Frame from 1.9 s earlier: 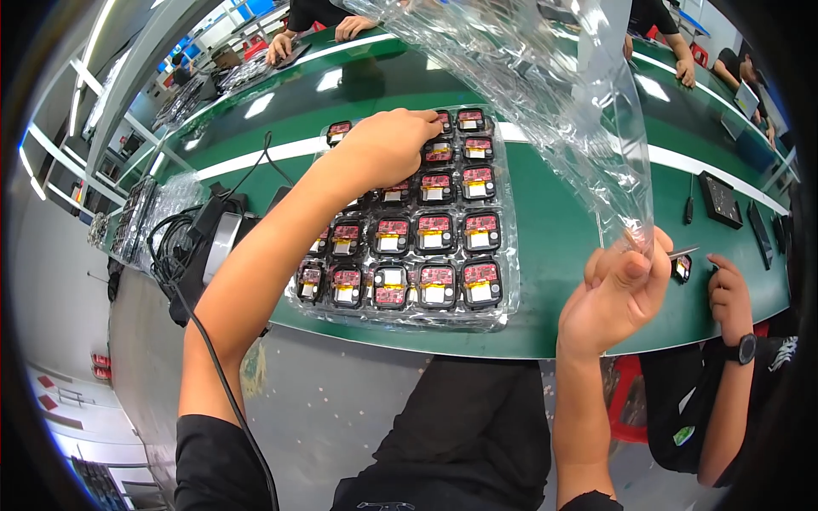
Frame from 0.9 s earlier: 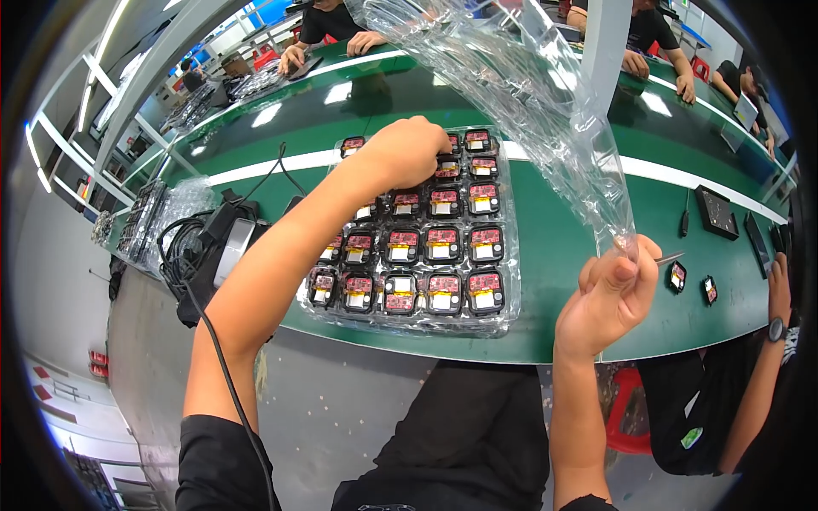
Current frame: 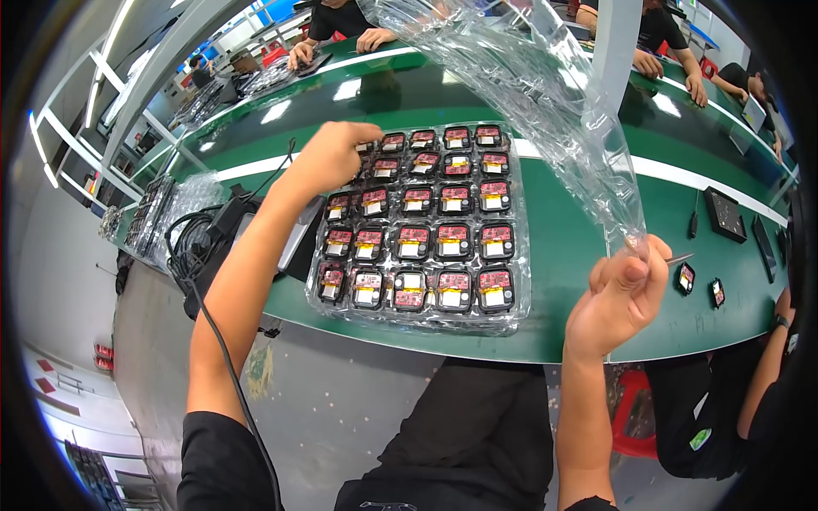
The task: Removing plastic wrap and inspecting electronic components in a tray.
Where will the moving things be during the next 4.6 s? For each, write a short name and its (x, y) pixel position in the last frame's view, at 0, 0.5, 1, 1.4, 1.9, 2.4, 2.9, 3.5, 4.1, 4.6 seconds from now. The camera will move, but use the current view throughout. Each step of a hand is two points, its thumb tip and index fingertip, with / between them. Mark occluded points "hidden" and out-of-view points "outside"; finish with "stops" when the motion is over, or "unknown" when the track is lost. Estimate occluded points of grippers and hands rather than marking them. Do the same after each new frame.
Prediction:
clear plastic tray: (537, 87) (544, 89) (542, 91) (545, 88) (548, 93) (538, 86) (500, 81) (494, 85) (507, 90) (509, 88)
left hand: (347, 150)/(376, 134) (337, 189)/(365, 168) (356, 184)/(362, 167) (363, 175)/(370, 160) (415, 174)/(423, 164) (417, 172)/(427, 164) (345, 200)/(348, 185) (350, 208)/(356, 196) (350, 212)/(355, 197) (357, 206)/(358, 190)

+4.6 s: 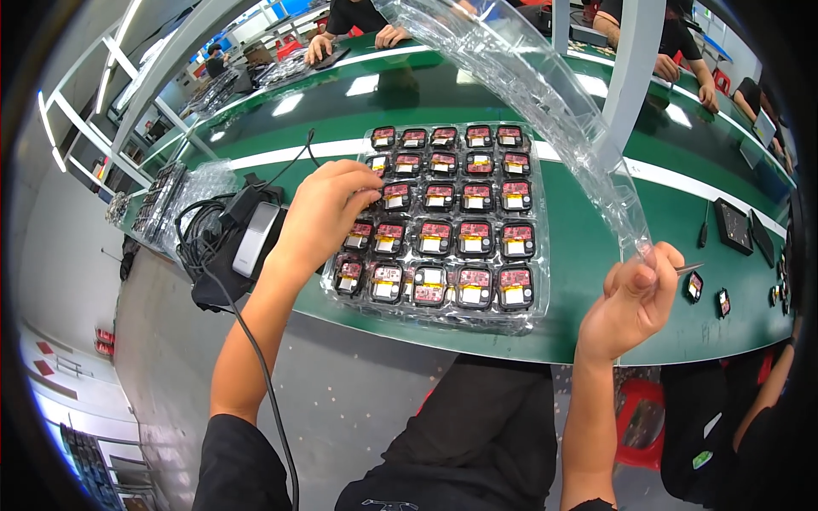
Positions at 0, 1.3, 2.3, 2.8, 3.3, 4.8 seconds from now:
clear plastic tray: (537, 89) (431, 209) stops
black smartwatch module with red circuit board: hidden (654, 296) (654, 296) (659, 306) (532, 287) (509, 282)
metal tweezers: (684, 268) (553, 288) (644, 289) (673, 289) hidden (531, 275)
left hand: (374, 199)/(376, 183) (320, 249)/(341, 219) (375, 297)/(357, 235) (453, 286)/(440, 223) (470, 316)/(474, 242) (469, 318)/(478, 242)
right hand: (641, 262)/(635, 249) (517, 307)/(513, 287) (635, 295)/(648, 264) (650, 321)/(661, 291) (525, 320)/(534, 291) (510, 327)/(513, 294)

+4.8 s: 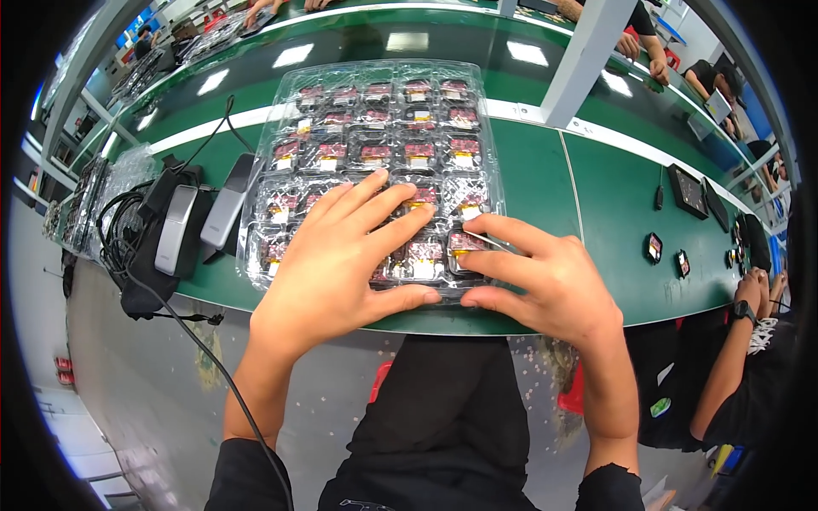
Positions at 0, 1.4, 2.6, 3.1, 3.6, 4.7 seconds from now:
clear plastic tray: (373, 169) (377, 170) (388, 172) (398, 184) (385, 190) hidden
black smartwatch module with red circuit board: (468, 252) (470, 248) (425, 277) (406, 292) (409, 294) hidden
metal tweezers: (492, 243) (552, 246) hidden (429, 277) (416, 272) (422, 264)
left hand: (424, 295)/(429, 208) (426, 296)/(431, 207) (420, 332)/(391, 284) (403, 334)/(374, 274) (403, 337)/(377, 275) unknown
right hand: (472, 301)/(473, 264) (540, 278)/(533, 240) (497, 277)/(495, 254) (467, 287)/(448, 268) (458, 278)/(435, 259) (458, 262)/(439, 247)

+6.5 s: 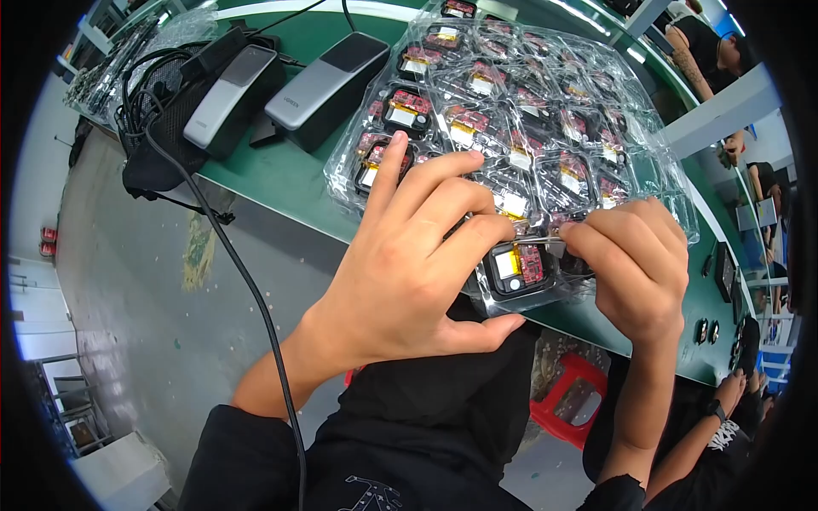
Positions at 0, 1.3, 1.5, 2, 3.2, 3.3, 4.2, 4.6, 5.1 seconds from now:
clear plastic tray: hidden (531, 139) (531, 139) (532, 140) (529, 142) (528, 141) (529, 142) (533, 139) (527, 123)
black smartwatch module with red circuit board: hidden (520, 266) (520, 266) (521, 266) (519, 268) (517, 268) (521, 268) (523, 268) (600, 251)
metal tweezers: (548, 239) (552, 239) (551, 240) (553, 240) (550, 240) (549, 240) (552, 242) (596, 246) (637, 264)
right hand: (586, 256)/(580, 229) (586, 257)/(582, 227) (587, 261)/(586, 228) (588, 265)/(589, 229) (587, 261)/(583, 227) (586, 261)/(580, 228) (584, 259)/(579, 230) (607, 259)/(614, 236) (635, 270)/(638, 261)

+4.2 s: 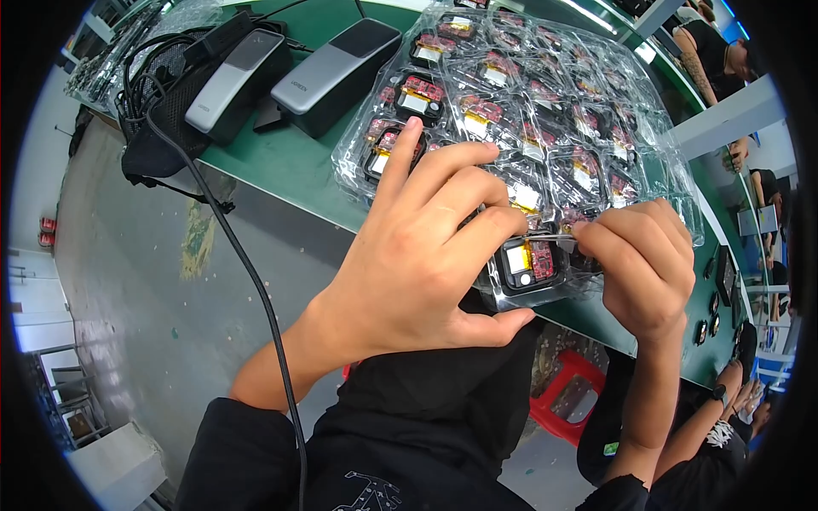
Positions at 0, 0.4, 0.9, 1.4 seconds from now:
clear plastic tray: (541, 134) (545, 131) (539, 115) (546, 115)
black smartwatch module with red circuit board: (529, 262) (532, 261) (608, 247) (609, 254)
metal tweezers: (561, 236) (605, 241) (643, 262) (622, 261)
left hand: (507, 302)/(513, 234) (514, 307)/(513, 236) (604, 339)/(604, 299) (548, 287)/(565, 248)
right hand: (592, 255)/(589, 225) (615, 255)/(623, 232) (641, 267)/(644, 259) (606, 266)/(620, 247)

